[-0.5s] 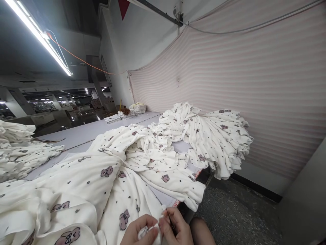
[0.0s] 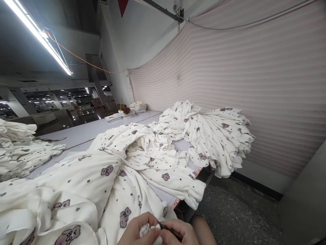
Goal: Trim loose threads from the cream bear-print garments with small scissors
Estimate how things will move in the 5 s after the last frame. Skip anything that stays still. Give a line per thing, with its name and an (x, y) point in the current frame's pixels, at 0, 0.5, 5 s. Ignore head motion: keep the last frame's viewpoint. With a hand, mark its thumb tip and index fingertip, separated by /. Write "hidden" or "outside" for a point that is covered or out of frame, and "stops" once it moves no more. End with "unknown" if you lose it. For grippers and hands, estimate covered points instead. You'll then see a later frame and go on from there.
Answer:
small black thread scissors: (177, 222) (185, 226) (116, 171)
bunch of cream bear-print garments: (130, 213) (129, 216) (72, 186)

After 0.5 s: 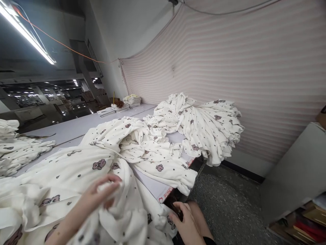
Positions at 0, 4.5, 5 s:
small black thread scissors: (177, 212) (108, 165) (111, 180)
bunch of cream bear-print garments: (120, 208) (61, 182) (75, 177)
right hand: (173, 215)/(172, 212) (105, 168)/(103, 170) (102, 184)/(107, 170)

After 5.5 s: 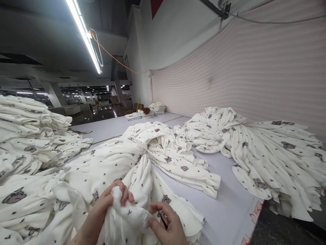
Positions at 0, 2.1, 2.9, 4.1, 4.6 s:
small black thread scissors: (163, 220) (169, 225) (184, 222) outside outside
bunch of cream bear-print garments: (127, 211) (135, 206) (135, 221) (143, 211) (143, 209)
left hand: (123, 194)/(121, 196) (159, 217)/(160, 218) (123, 207)/(130, 210) outside (156, 238)/(161, 239)
right hand: (149, 221)/(148, 214) (157, 221)/(153, 222) (175, 220)/(175, 226) outside/(178, 241) (176, 244)/(170, 241)

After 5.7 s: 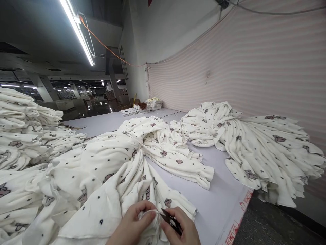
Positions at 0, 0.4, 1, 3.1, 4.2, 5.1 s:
small black thread scissors: (171, 221) (169, 215) (190, 219) hidden (160, 225) (165, 222)
bunch of cream bear-print garments: (132, 197) (133, 197) (140, 202) (122, 211) (124, 205) (126, 214)
left hand: (156, 211)/(156, 216) (158, 207)/(157, 211) (170, 239)/(169, 240) (136, 239)/outside (146, 224)/(146, 231) (137, 206)/(138, 207)
right hand: (161, 220)/(160, 214) (162, 214)/(159, 212) (182, 215)/(180, 222) unknown

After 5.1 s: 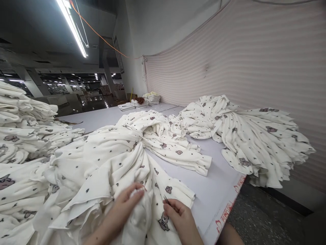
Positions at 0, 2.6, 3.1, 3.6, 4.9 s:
small black thread scissors: (169, 203) hidden hidden hidden (188, 216)
bunch of cream bear-print garments: (132, 197) (135, 196) (137, 194) (139, 193) (146, 203)
left hand: (143, 190)/(143, 191) (148, 230)/(161, 216) unknown

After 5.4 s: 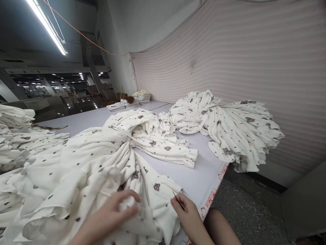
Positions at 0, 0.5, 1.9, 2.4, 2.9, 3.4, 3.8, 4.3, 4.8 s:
small black thread scissors: (178, 200) hidden hidden hidden (181, 209) (185, 186) (184, 190) (179, 196) (178, 196)
bunch of cream bear-print garments: (132, 197) (132, 193) (130, 191) (129, 191) (120, 200) (135, 184) (143, 178) (139, 182) (138, 181)
left hand: (135, 202)/(136, 199) (153, 209)/(153, 213) (151, 205)/(151, 205) (153, 210)/(156, 206) (101, 174)/(101, 174) (168, 192)/(166, 186) (163, 183)/(162, 187) (160, 193)/(163, 194) (160, 190)/(161, 196)

